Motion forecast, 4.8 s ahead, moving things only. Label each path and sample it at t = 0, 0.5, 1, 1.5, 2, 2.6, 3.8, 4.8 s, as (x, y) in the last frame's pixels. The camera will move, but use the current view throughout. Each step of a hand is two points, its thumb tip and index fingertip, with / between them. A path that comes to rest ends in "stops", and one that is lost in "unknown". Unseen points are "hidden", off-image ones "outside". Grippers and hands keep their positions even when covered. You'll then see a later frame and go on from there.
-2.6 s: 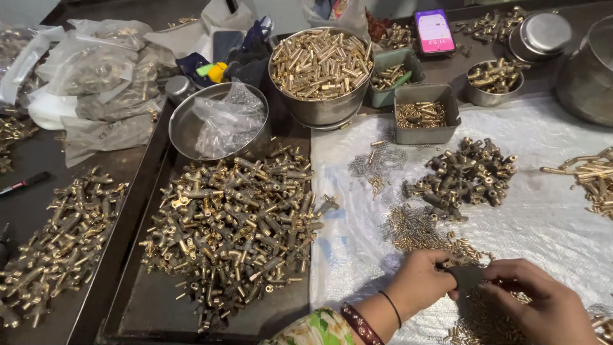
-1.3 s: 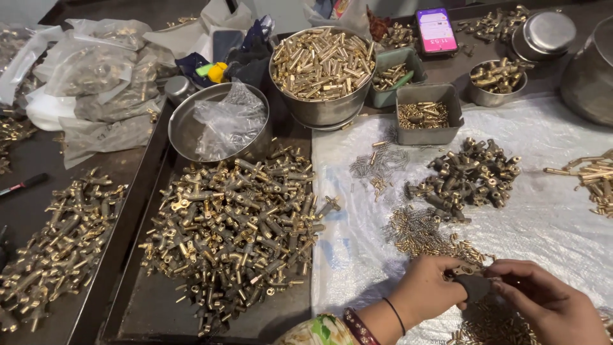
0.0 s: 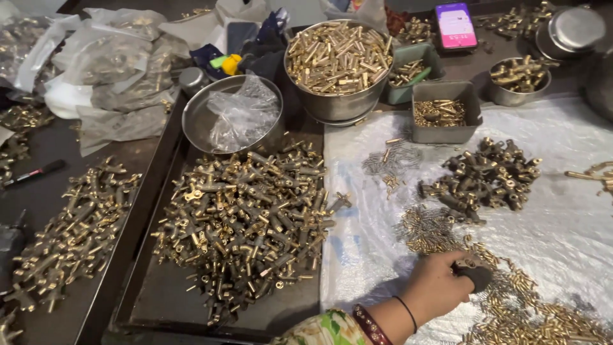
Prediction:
dark brass valve body: (466, 265) (466, 261) (466, 267) (467, 272) (466, 266) (465, 288) (448, 290) (436, 292)
short brass tube: hidden hidden hidden (523, 265) (495, 267) hidden hidden hidden
left hand: (473, 284)/(481, 266) (482, 272)/(487, 262) (478, 282)/(484, 270) (473, 290)/(484, 276) (476, 286)/(485, 274) (477, 305)/(478, 297) (460, 255)/(467, 283) (444, 252)/(453, 265)

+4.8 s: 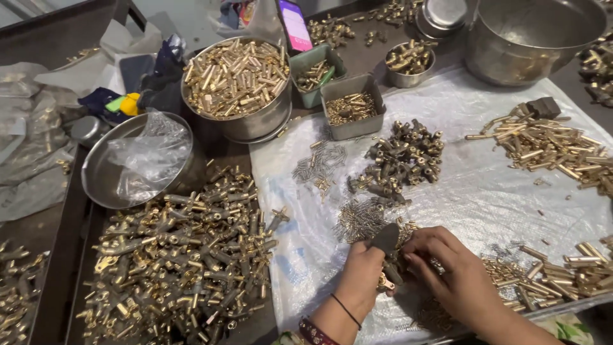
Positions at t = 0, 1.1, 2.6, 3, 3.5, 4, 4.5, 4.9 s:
dark brass valve body: hidden hidden (387, 261) (382, 244) (394, 255) (411, 266) (411, 268) (404, 267)
left hand: (386, 235)/(397, 245) (297, 236)/(302, 214) (407, 260)/(409, 253) (391, 257)/(390, 233) (401, 268)/(401, 249) (415, 282)/(419, 264) (416, 285)/(425, 268) (421, 280)/(426, 266)
right hand: (412, 261)/(410, 249) (460, 260)/(458, 252) (394, 214)/(393, 207) (411, 217)/(420, 206) (410, 258)/(408, 246) (428, 270)/(428, 261) (431, 272)/(425, 259) (434, 276)/(422, 264)

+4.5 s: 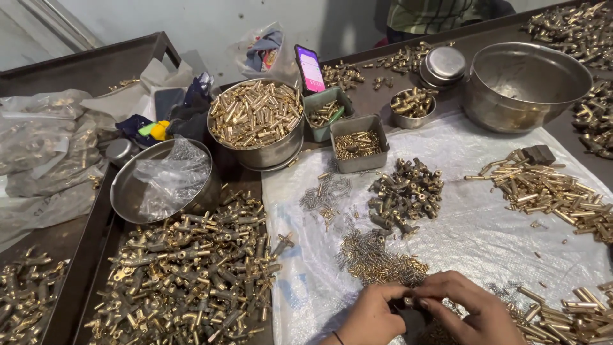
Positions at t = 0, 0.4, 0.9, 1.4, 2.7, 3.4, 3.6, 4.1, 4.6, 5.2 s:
dark brass valve body: (406, 302) (400, 301) (395, 287) (400, 292) (404, 295) (408, 324) (404, 318) (393, 304) (384, 291) (381, 289)
short brass tube: hidden hidden hidden (587, 278) (428, 278) hidden hidden hidden hidden hidden
left hand: (411, 320)/(420, 303) (416, 315)/(421, 301) (407, 298)/(418, 283) (420, 305)/(426, 293) (412, 314)/(419, 297) (413, 305)/(419, 318) (396, 291)/(407, 302) (394, 276)/(404, 298) (384, 272)/(395, 285) (381, 266)/(392, 286)
right hand: (426, 308)/(420, 294) (428, 312)/(417, 299) (566, 304)/(569, 291) (572, 300)/(579, 294) (446, 280)/(436, 267) (424, 313)/(414, 287) (422, 260)/(414, 246) (396, 241)/(397, 231) (392, 240)/(398, 236) (421, 242)/(420, 233)

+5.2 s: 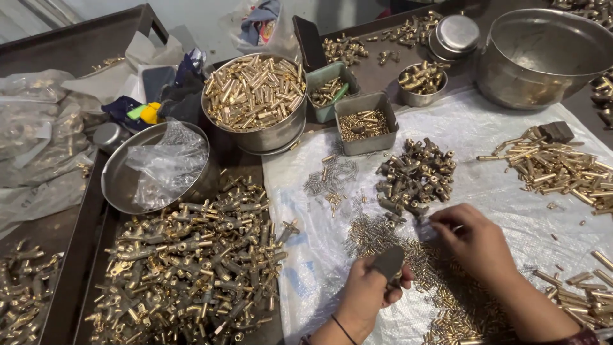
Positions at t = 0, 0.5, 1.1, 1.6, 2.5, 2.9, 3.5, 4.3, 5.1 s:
dark brass valve body: (395, 278) (390, 274) (389, 281) (393, 284) (398, 282) (399, 275) (411, 293) (413, 292) (396, 288)
left hand: (395, 254)/(406, 275) (383, 243)/(402, 273) (382, 243)/(392, 266) (382, 244)/(399, 268) (380, 247)/(406, 270) (384, 250)/(411, 276) (403, 260)/(432, 272) (423, 312)/(429, 301) (395, 257)/(410, 284)
right hand: (434, 228)/(433, 218) (420, 246)/(411, 236) (410, 280)/(402, 264) (412, 279)/(409, 266) (416, 278)/(412, 265) (437, 265)/(434, 250) (426, 271)/(416, 254) (426, 286)/(416, 270) (470, 245)/(468, 221)

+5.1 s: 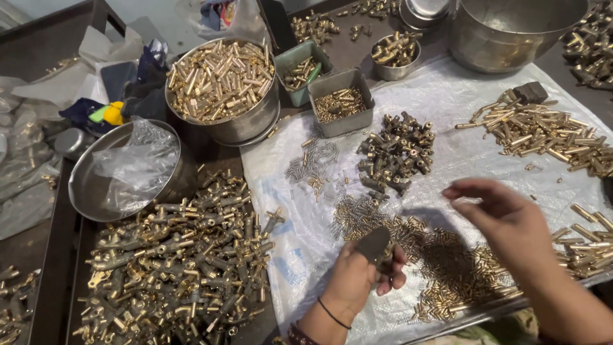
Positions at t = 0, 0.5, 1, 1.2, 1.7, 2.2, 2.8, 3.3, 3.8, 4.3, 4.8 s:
dark brass valve body: hidden hidden hidden hidden hidden (406, 189) (406, 254) (395, 248) (390, 249) (400, 255) (400, 263)
left hand: (381, 234)/(398, 259) (376, 228)/(397, 254) (368, 225)/(387, 248) (370, 235)/(386, 248) (380, 241)/(395, 248) (382, 247)/(399, 243) (411, 273)/(418, 270) (401, 267)/(403, 247) (398, 265)/(410, 246) (409, 270)/(418, 253) (406, 274)/(407, 263)
right hand: (453, 214)/(451, 190) (430, 230)/(425, 216) (400, 255)/(395, 243) (393, 258)/(388, 244) (398, 267)/(395, 248) (415, 208)/(408, 192) (389, 225)/(391, 215) (421, 238)/(414, 226) (488, 218)/(485, 196) (493, 216)/(488, 199) (422, 254)/(417, 244)

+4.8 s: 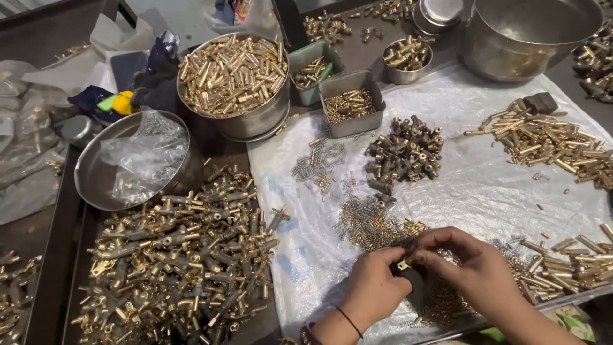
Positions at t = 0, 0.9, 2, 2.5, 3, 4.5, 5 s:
dark brass valve body: (403, 265) (395, 272) (384, 268) hidden hidden hidden hidden
dark brass valve body: hidden hidden hidden hidden hidden (400, 256) (409, 265)
left hand: (409, 276)/(410, 265) (398, 245)/(410, 261) (377, 230)/(392, 246) (405, 249)/(417, 263) (412, 258)/(420, 272) (411, 270)/(401, 252) (423, 278)/(432, 267)
right hand: (426, 257)/(421, 247) (428, 226)/(414, 211) (402, 258)/(398, 245) (410, 234)/(407, 228) (391, 206)/(392, 194) (439, 252)/(432, 234) (563, 233)/(569, 223)

